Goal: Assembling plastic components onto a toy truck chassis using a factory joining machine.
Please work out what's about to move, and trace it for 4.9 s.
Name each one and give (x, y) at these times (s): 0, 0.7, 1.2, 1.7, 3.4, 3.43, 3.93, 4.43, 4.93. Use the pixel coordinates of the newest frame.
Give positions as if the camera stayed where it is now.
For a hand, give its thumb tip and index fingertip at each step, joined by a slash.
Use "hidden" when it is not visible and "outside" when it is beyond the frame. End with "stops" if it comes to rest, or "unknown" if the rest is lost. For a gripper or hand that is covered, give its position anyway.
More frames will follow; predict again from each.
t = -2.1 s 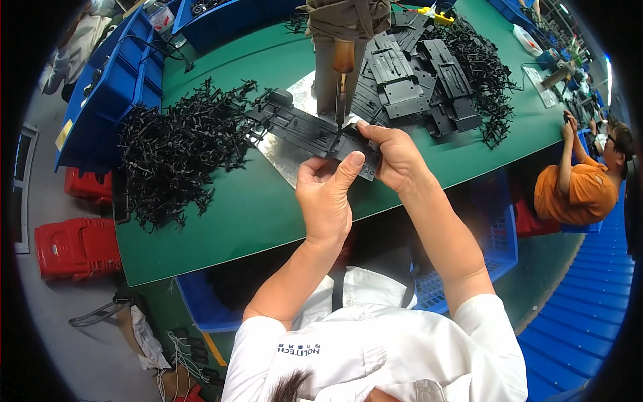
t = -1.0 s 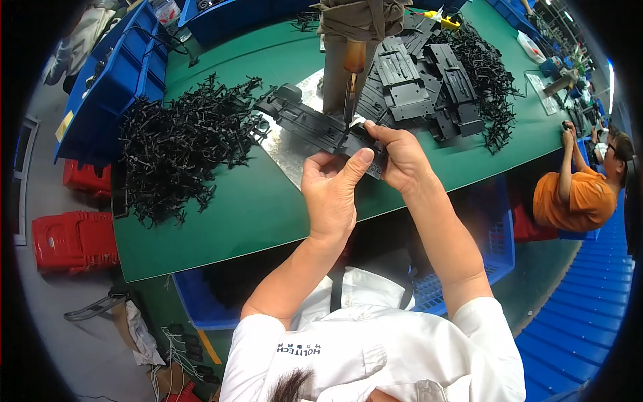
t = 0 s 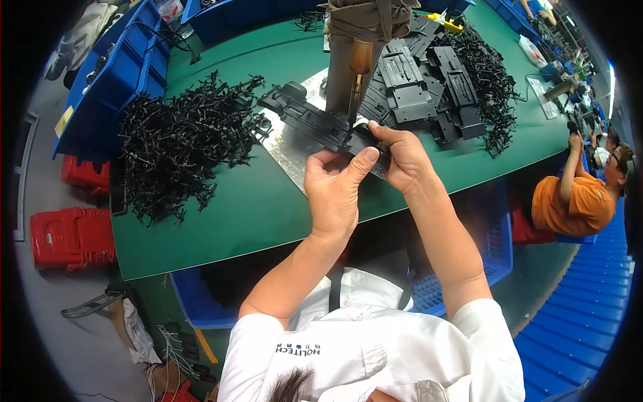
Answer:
black plastic toy truck chassis: (325, 128) (324, 127) (325, 127) (327, 145) (332, 249) (331, 250) (298, 258) (228, 300) (221, 295)
left hand: (371, 154)/(345, 145) (372, 153)/(346, 145) (372, 151)/(346, 142) (362, 172)/(343, 163) (321, 235)/(319, 218) (321, 235)/(318, 218) (283, 243)/(277, 224) (209, 292)/(208, 282) (214, 291)/(205, 277)
right hand: (374, 123)/(363, 127) (373, 123)/(362, 127) (374, 121)/(363, 125) (375, 139)/(365, 142) (378, 271)/(370, 254) (387, 260)/(380, 245) (483, 161)/(483, 158) (247, 180)/(248, 166) (251, 149)/(256, 144)

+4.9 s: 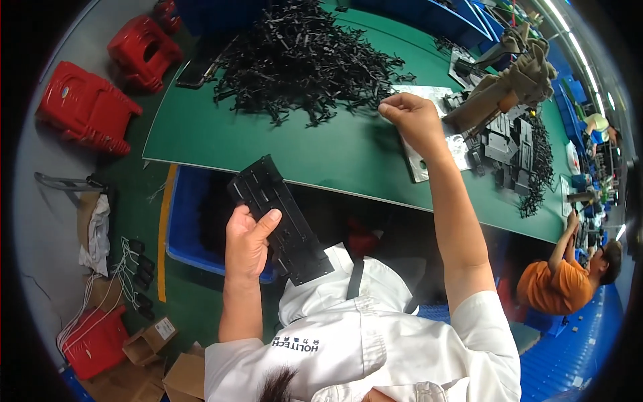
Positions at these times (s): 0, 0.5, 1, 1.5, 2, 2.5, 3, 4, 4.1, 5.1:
black plastic toy truck chassis: (280, 221) (305, 211) (301, 227) (335, 226) (356, 228) (359, 222) (370, 217) (379, 224) stops
small black plastic axle piece: hidden (400, 112) (392, 112) (371, 168) (375, 181) (377, 189) (385, 188) (394, 200) stops
left hand: (277, 212)/(269, 194) (328, 210)/(301, 177) (289, 213)/(325, 180) (321, 207)/(346, 195) (355, 214)/(361, 203) (365, 219)/(362, 214) (374, 223)/(370, 214) (376, 229)/(377, 212) (376, 230)/(376, 212) (387, 217)/(384, 208)
right hand: (384, 107)/(386, 106) (406, 116)/(407, 111) (399, 109)/(399, 102) (384, 160)/(373, 153) (391, 184)/(383, 176) (392, 196)/(390, 184) (397, 196)/(400, 183) (404, 205)/(413, 197) (404, 205)/(414, 197) (401, 203)/(408, 196)

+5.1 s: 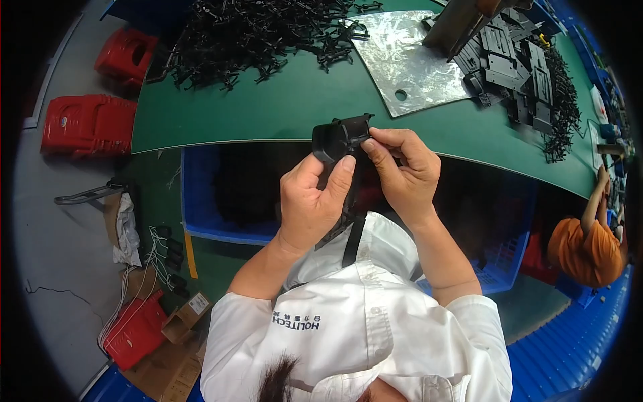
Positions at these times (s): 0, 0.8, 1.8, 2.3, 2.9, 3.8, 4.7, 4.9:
black plastic toy truck chassis: (339, 176) (335, 188) (348, 176) (400, 161) (417, 186) (413, 189) (432, 152) (435, 145)
left hand: (350, 162)/(347, 152) (331, 153)/(340, 156) (354, 164)/(351, 156) (405, 192)/(407, 158) (419, 157)/(404, 119) (408, 152)/(407, 124) (431, 101)/(434, 97) (433, 96)/(437, 92)
right hand: (369, 144)/(376, 134) (366, 153)/(367, 133) (367, 154)/(377, 137) (400, 160)/(415, 126) (470, 146)/(443, 134) (461, 137)/(438, 137) (478, 102)/(464, 112) (477, 97)/(466, 104)

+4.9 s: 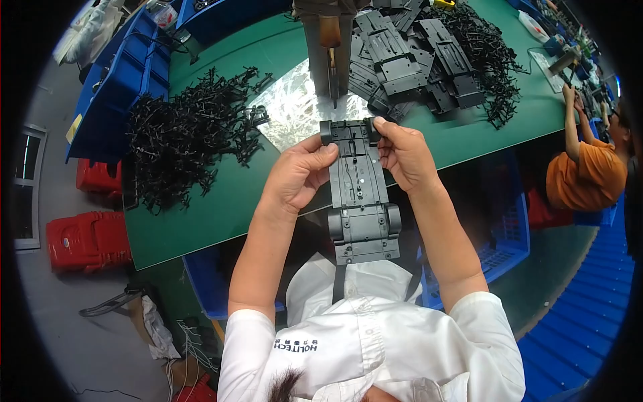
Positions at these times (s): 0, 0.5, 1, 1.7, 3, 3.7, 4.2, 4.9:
black plastic toy truck chassis: (359, 188) (360, 176) (359, 173) (360, 170) (361, 165) (361, 161) stops
left hand: (336, 147)/(342, 137) (334, 132)/(341, 127) unknown
right hand: (380, 120)/(373, 133) (381, 107)/(375, 123) (383, 103)/(376, 119) (382, 102)/(379, 117) (381, 101)/(378, 109) stops

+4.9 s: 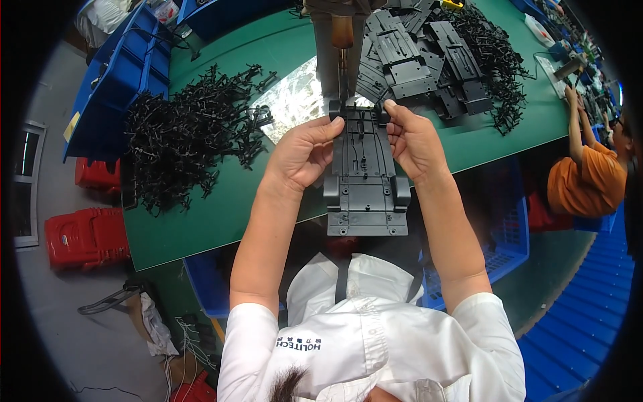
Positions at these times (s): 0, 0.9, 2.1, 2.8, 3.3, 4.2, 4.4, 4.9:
black plastic toy truck chassis: (364, 163) (340, 190) (338, 181) (340, 175) (337, 168) (334, 161) stops
left hand: (339, 121)/(347, 120) (322, 153)/(325, 134) (314, 137)/(321, 126) (311, 129)/(321, 123) (309, 125)/(316, 120) (308, 120)/(316, 120) stops
right hand: (389, 102)/(386, 112) (366, 126)/(359, 142) (364, 111)/(357, 129) (366, 104)/(360, 122) (364, 104)/(354, 111) (361, 100)/(351, 109) stops

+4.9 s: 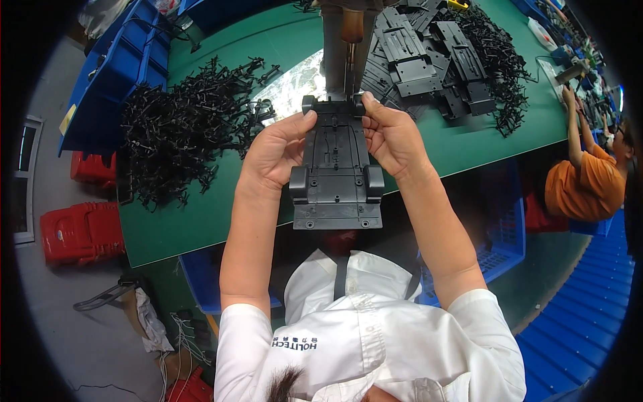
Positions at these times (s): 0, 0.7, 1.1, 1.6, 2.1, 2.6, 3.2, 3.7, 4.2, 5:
black plastic toy truck chassis: (336, 155) (341, 171) (345, 189) (351, 165) (361, 153) (362, 149) (362, 147) (364, 145) (367, 143) (369, 142)
left hand: (311, 115)/(320, 116) (316, 126)/(323, 119) (330, 147)/(334, 129) (327, 122)/(336, 123) (335, 113)/(342, 113) (337, 108)/(345, 110) stops
right hand: (367, 95)/(358, 103) (369, 110)/(360, 115) (378, 125)/(360, 132) (381, 111)/(368, 119) (387, 101)/(381, 109) unknown

